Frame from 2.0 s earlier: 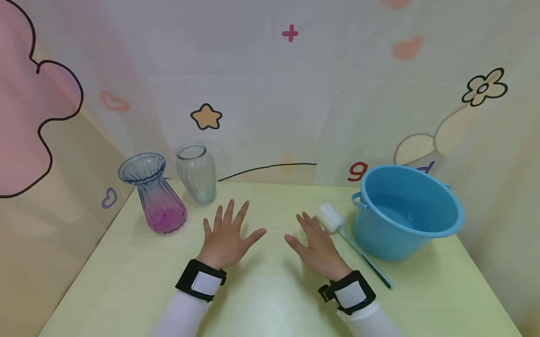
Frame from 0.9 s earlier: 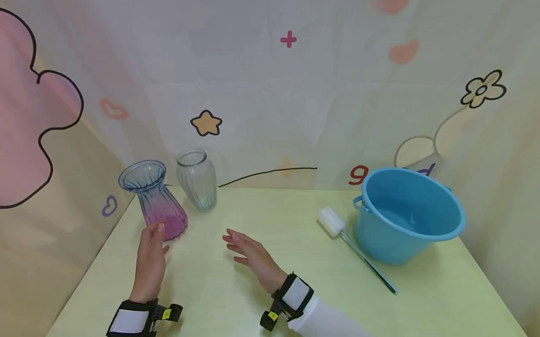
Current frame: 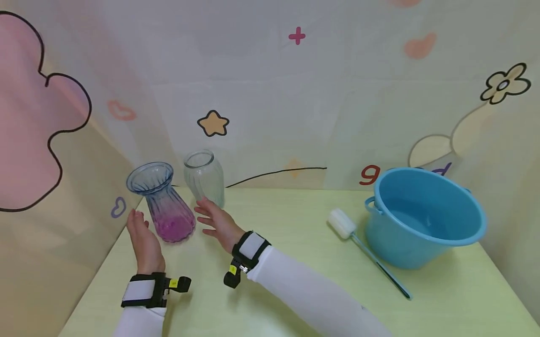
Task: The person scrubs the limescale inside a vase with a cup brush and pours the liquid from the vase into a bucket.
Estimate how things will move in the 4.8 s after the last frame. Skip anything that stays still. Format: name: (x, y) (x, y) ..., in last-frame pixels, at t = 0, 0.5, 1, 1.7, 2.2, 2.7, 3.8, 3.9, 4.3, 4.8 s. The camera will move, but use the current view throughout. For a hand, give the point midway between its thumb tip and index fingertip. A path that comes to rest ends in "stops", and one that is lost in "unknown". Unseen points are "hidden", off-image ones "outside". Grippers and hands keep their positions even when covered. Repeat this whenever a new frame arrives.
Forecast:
blue and pink ribbed glass vase: (165, 205) (165, 204) (165, 205) (165, 203) (164, 204) (162, 206) (188, 213) (190, 214) (201, 217) (224, 221)
left hand: (147, 209) (153, 203) (170, 198) (179, 199) (178, 198) (175, 200) (200, 206) (203, 207) (214, 209) (237, 212)
right hand: (208, 198) (196, 190) (189, 192) (191, 191) (189, 193) (184, 200) (199, 208) (200, 208) (207, 211) (227, 215)

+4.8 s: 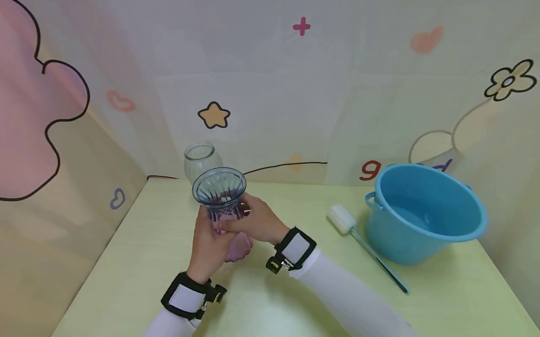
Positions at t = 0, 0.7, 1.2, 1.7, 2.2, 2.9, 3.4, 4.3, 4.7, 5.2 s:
blue and pink ribbed glass vase: (225, 215) (265, 227) (286, 235) (301, 241) (304, 243) stops
left hand: (238, 206) (274, 219) (291, 227) (302, 235) (305, 237) (308, 239) stops
right hand: (228, 209) (263, 221) (282, 227) (296, 226) (301, 229) (301, 232) (302, 233) (301, 232) (301, 233) (318, 235)

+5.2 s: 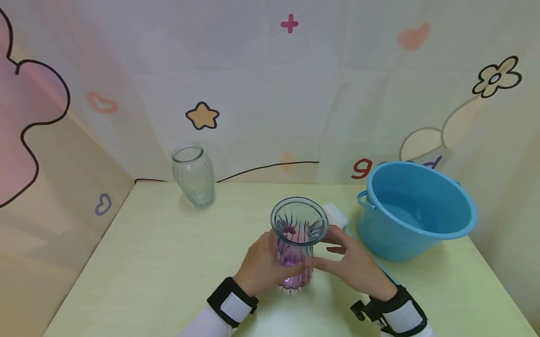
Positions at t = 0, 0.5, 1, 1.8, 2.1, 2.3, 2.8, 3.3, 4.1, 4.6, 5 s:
blue cup brush with white sponge head: (361, 246) (361, 246) (361, 246) (363, 248) (363, 247) (362, 247) (361, 248) (364, 244) (377, 235) (386, 234) (407, 233)
right hand: (310, 236) (340, 239) (360, 253) (376, 260) (377, 262) (377, 262) (377, 265) (377, 255) (395, 241) (405, 230) (436, 220)

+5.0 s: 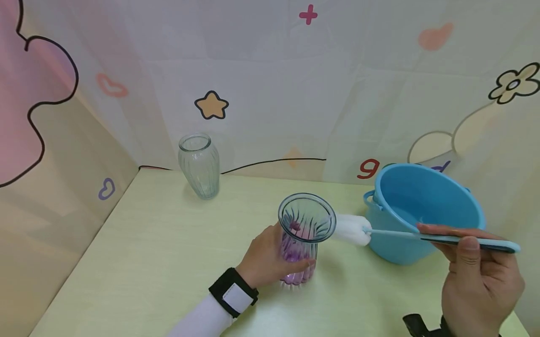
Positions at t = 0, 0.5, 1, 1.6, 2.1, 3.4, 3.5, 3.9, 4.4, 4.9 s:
blue cup brush with white sponge head: (419, 237) (439, 241) (458, 243) (457, 241) (447, 220) (356, 191) (352, 191) (342, 194) (338, 196) (331, 201)
right hand: (449, 226) (479, 224) (509, 225) (526, 234) (533, 212) (415, 157) (406, 159) (383, 163) (373, 166) (363, 172)

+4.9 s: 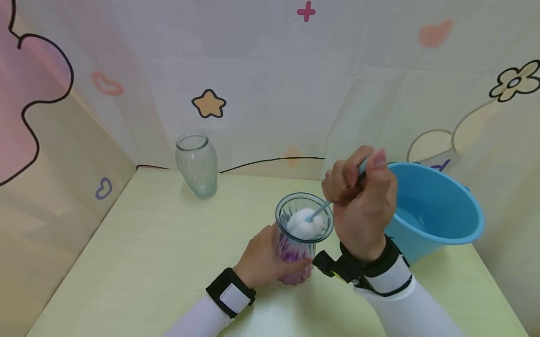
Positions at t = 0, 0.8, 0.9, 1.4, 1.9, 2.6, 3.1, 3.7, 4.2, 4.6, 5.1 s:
blue cup brush with white sponge head: (328, 202) (319, 208) (319, 207) (318, 209) (315, 211) (313, 215) (313, 215) (314, 215) (313, 215) (310, 217) (306, 216)
right hand: (361, 173) (346, 182) (345, 182) (343, 183) (339, 185) (331, 186) (331, 184) (331, 179) (331, 181) (325, 185) (313, 190)

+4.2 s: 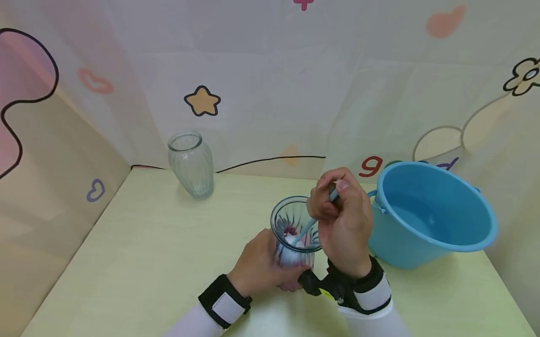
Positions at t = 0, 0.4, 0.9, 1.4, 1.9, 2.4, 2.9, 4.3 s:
blue cup brush with white sponge head: (310, 223) (308, 224) (303, 224) (300, 231) (296, 228) (304, 221) (316, 221) (314, 223)
right hand: (330, 186) (324, 190) (310, 195) (297, 204) (288, 199) (306, 195) (336, 200) (334, 206)

